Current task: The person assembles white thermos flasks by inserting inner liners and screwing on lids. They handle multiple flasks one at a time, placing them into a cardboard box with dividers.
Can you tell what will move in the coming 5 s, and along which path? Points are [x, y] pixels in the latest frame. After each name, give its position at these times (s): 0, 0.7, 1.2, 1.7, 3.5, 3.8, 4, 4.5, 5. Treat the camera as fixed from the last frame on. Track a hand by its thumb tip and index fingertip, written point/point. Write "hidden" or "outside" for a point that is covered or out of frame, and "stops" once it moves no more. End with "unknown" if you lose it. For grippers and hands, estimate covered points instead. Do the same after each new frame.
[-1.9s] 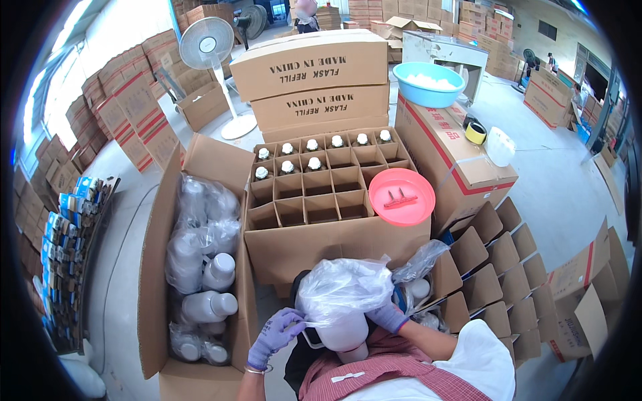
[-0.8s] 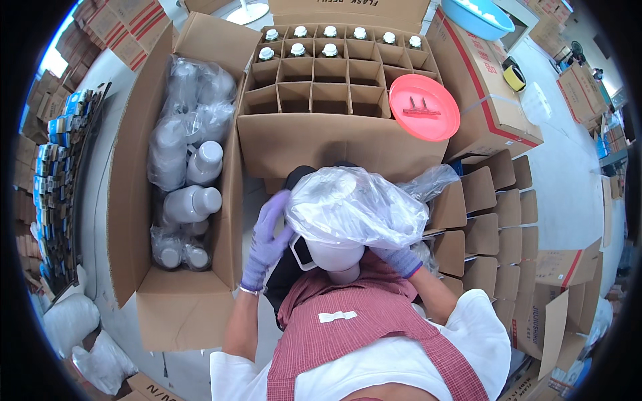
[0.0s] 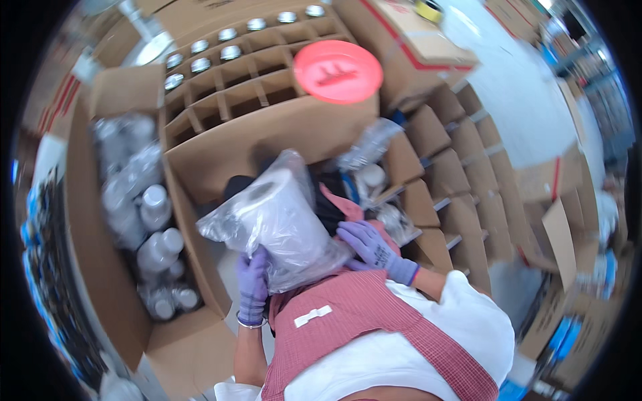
white thermos flask: [284, 223] [454, 265] [421, 253] [411, 260] hidden hidden hidden hidden hidden
clear plastic bag: [276, 223] [446, 267] [418, 256] [408, 259] hidden hidden hidden hidden hidden
white thermos flask: [156, 254] [156, 254] [156, 254] [154, 262] [177, 154] [279, 188] [294, 241] stops
round white flask base cap: hidden hidden hidden hidden [196, 122] [260, 150] [275, 218] [281, 221] [276, 214]
left hand: [260, 251]/[256, 237] [401, 294]/[409, 295] [237, 229]/[248, 215] [180, 238]/[178, 215] [133, 217]/[139, 190] [260, 227]/[259, 217] [244, 215]/[244, 199] [249, 219]/[256, 201] [250, 205]/[268, 199]
right hand: [347, 261]/[340, 232] [464, 266]/[479, 221] [433, 270]/[438, 236] [408, 264]/[410, 244] [351, 293]/[324, 301] [285, 191]/[284, 161] [283, 238]/[280, 222] [307, 217]/[294, 208] [287, 236]/[273, 221]

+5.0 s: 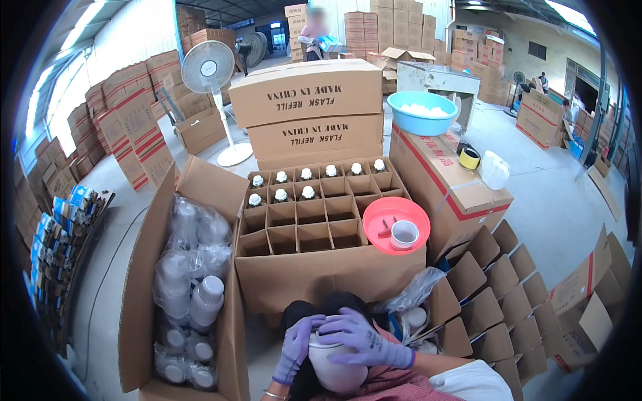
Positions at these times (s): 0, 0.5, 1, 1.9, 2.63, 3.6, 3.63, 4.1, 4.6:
white thermos flask: [338, 363] [337, 360] [335, 352] [335, 352] [335, 352] [303, 354] [307, 350] [308, 333] [309, 324]
round white flask base cap: [329, 334] [324, 332] [303, 289] [338, 227] stops
silver glass flask liner: [308, 193] [308, 193] [308, 193] [308, 193] [291, 199] hidden hidden hidden hidden
left hand: [306, 322]/[322, 322] [312, 348]/[313, 322] [313, 304]/[309, 286] [300, 250]/[291, 233] [272, 230]/[280, 222] [285, 366]/[275, 346] [288, 368]/[274, 344] [318, 356]/[316, 337] [282, 318]/[286, 308]
right hand: [334, 352]/[325, 338] [355, 335]/[348, 310] [310, 296]/[308, 264] [325, 212]/[336, 207] [303, 197]/[298, 178] [346, 361]/[338, 320] [344, 359]/[332, 313] [319, 342]/[308, 285] [358, 354]/[362, 317]

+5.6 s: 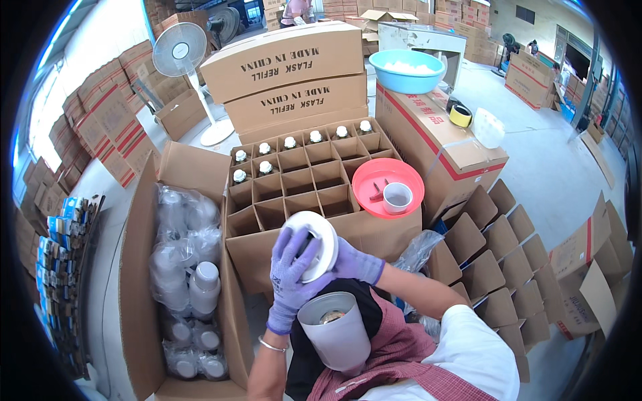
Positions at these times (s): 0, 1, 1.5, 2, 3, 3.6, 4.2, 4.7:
white thermos flask: [335, 332] [342, 350] [376, 352] [361, 346] [362, 315] [381, 348] [353, 377] [355, 352]
round white flask base cap: [311, 247] [333, 319] [411, 335] [393, 327] [394, 293] [405, 321] [403, 332] [401, 344]
left hand: [326, 273]/[315, 240] [332, 335]/[334, 313] [344, 335]/[344, 333] [322, 321]/[332, 320] [320, 296]/[327, 291] [348, 343]/[350, 336] [364, 339]/[373, 340] [327, 318]/[337, 317]
right hand: [316, 239]/[301, 238] [329, 323]/[313, 303] [401, 321]/[390, 306] [380, 331]/[364, 308] [380, 288]/[366, 265] [387, 307]/[378, 302] outside/[340, 400] [400, 372]/[361, 343]

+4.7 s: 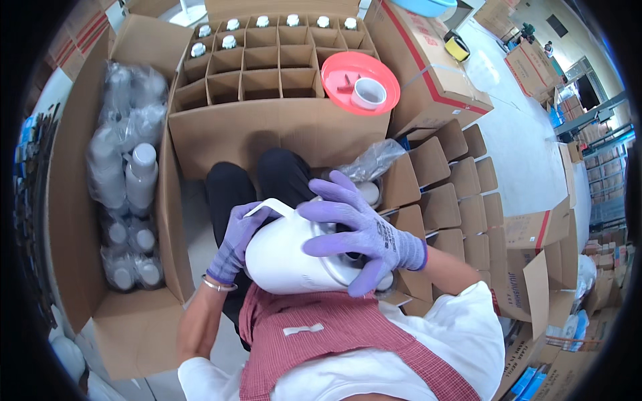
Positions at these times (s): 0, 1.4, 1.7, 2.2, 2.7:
white thermos flask: [299, 256] [298, 200] [304, 178] [291, 165] [266, 98]
round white flask base cap: [351, 257] [340, 179] [344, 161] [321, 124] [258, 49]
left hand: [269, 210]/[280, 211] [256, 166]/[272, 171] [257, 164]/[271, 156] [247, 149]/[262, 150] [235, 122]/[253, 109]
right hand: [350, 292]/[307, 245] [338, 191]/[322, 129] [344, 157]/[332, 128] [336, 143]/[318, 97] [359, 105]/[378, 89]

